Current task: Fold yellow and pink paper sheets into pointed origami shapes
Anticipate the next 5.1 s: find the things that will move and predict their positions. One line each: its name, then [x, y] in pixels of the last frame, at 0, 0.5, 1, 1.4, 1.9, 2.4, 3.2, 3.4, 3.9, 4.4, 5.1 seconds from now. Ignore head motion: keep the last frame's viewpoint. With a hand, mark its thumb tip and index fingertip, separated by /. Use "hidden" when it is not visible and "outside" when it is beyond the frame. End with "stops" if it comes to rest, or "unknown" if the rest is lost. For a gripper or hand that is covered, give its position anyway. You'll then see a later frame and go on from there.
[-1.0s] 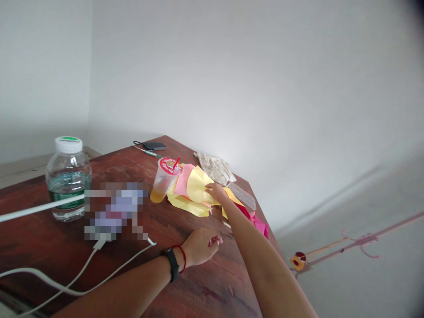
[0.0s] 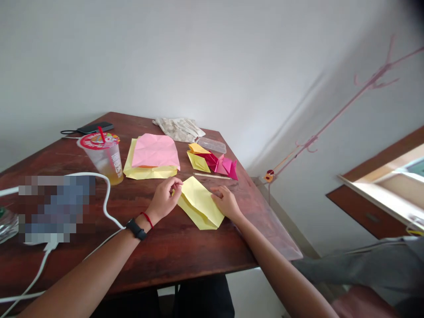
creased yellow paper sheet: [200, 203] [205, 194] [207, 195] [206, 197] [199, 215] [203, 216] [214, 220] [210, 227] [201, 220] [195, 203] [191, 195]
left hand: [181, 188]/[182, 188] [206, 230]/[207, 219] [208, 247]/[215, 238] [210, 244]/[213, 247] [212, 201]/[217, 198] [213, 210]/[216, 197] [202, 248]/[203, 210] [206, 274]/[206, 231] [177, 211]/[194, 216] [178, 213]/[189, 203] [180, 185]/[181, 187]
right hand: [213, 196]/[210, 191] [221, 194]/[214, 192] [202, 209]/[193, 200] [196, 218]/[191, 199] [186, 240]/[183, 214] [208, 300]/[197, 251] [226, 228]/[220, 207] [221, 219]/[213, 201] [202, 197]/[198, 186] [211, 182]/[209, 183] [211, 189]/[201, 196]

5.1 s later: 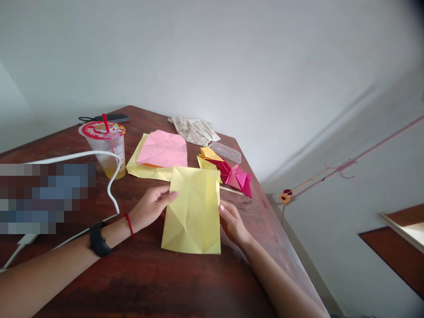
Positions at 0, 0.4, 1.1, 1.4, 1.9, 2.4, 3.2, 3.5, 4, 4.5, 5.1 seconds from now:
creased yellow paper sheet: [193, 210] [197, 228] [186, 228] [189, 237] [196, 240] [196, 245] [191, 270] [195, 282] [195, 306] [164, 261] [164, 279]
left hand: [182, 195]/[184, 197] [188, 219]/[191, 194] unknown
right hand: [218, 207]/[205, 212] [210, 215]/[207, 205] [199, 233]/[196, 210] [191, 246]/[183, 219] [201, 232]/[192, 224] [194, 213]/[181, 200] [191, 213]/[188, 205] [199, 210]/[197, 204] [190, 217]/[181, 209] [197, 211]/[195, 226] [188, 217]/[188, 221]

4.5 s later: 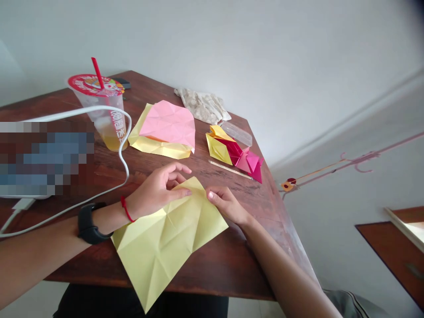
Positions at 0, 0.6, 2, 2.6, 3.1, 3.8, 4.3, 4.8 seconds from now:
creased yellow paper sheet: [170, 237] [169, 254] [181, 246] [187, 241] [182, 225] [186, 224] [186, 225] [208, 223]
left hand: [195, 193]/[191, 177] [198, 203]/[184, 214] [197, 210]/[194, 202] [182, 221]/[200, 215] [208, 232]/[224, 220] [189, 230]/[198, 205] [155, 292]/[186, 256] [196, 264]/[211, 260]
right hand: [207, 190]/[203, 204] [197, 196]/[195, 200] [202, 192]/[198, 196] [203, 187]/[200, 190] [206, 181]/[202, 185] [206, 181]/[202, 185] [206, 180]/[201, 184] [218, 179]/[217, 175]

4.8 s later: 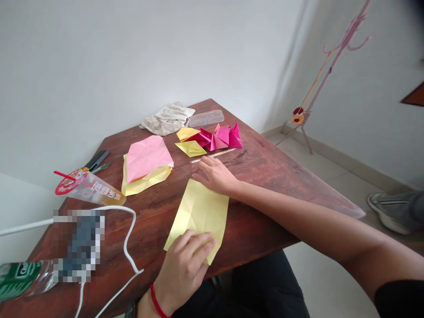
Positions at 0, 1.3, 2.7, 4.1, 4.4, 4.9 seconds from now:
creased yellow paper sheet: [200, 217] [199, 209] [196, 216] [195, 212] [196, 206] [187, 203]
left hand: [206, 253]/[218, 242] [190, 223]/[190, 223] [231, 259]/[221, 225] [188, 244]/[181, 224] [208, 233]/[199, 218] [196, 224]/[201, 226]
right hand: [193, 177]/[193, 174] [206, 226]/[201, 226] [220, 216]/[214, 214] [206, 225]/[196, 220] [205, 212]/[192, 210] [208, 199]/[198, 197]

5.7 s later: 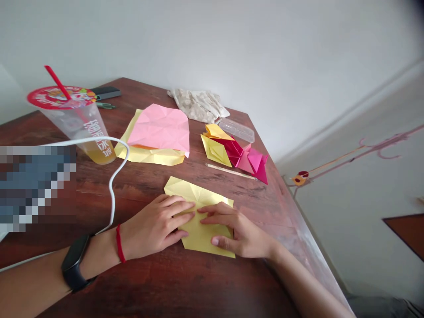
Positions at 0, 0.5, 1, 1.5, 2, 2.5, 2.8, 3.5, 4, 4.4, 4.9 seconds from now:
creased yellow paper sheet: [201, 217] [201, 214] [199, 217] [197, 217] [198, 217] [199, 216] [192, 207] stops
left hand: [188, 233]/[196, 218] [187, 229]/[199, 213] [185, 228]/[197, 209] [186, 241]/[195, 218] [186, 238]/[193, 216] [184, 231]/[193, 217] [184, 232]/[192, 217] [186, 236]/[197, 221] [186, 239]/[196, 219] [184, 245]/[189, 241] [183, 257]/[193, 251]
right hand: [211, 245]/[199, 224] [221, 243]/[200, 217] [200, 220]/[191, 208] [200, 218]/[191, 206] [205, 213]/[197, 202] [232, 269]/[204, 224] [208, 212]/[211, 217] [205, 208]/[208, 206] [201, 223]/[195, 211] [200, 225]/[197, 209] [196, 231]/[197, 209]

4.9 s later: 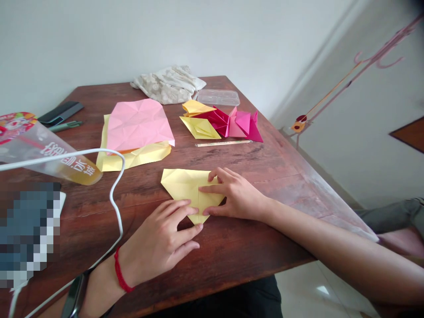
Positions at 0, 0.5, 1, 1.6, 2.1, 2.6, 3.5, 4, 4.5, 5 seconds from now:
creased yellow paper sheet: [193, 192] [193, 192] [191, 191] [192, 192] [198, 192] [197, 192] [200, 194] [199, 196] [198, 201] [214, 213]
left hand: [198, 239]/[206, 231] [193, 240]/[205, 231] [198, 223]/[204, 213] [200, 221]/[203, 210] [200, 223]/[203, 208] [198, 220]/[205, 206] [199, 220]/[204, 207] [209, 231]/[204, 214] [197, 231]/[201, 232] [149, 212]/[177, 195]
right hand: [205, 212]/[199, 192] [205, 213]/[198, 192] [203, 212]/[199, 188] [202, 207]/[203, 180] [210, 223]/[202, 206] [211, 226]/[200, 209] [233, 216]/[219, 208] [244, 204]/[233, 190] [245, 208]/[235, 189] [247, 238]/[221, 200]

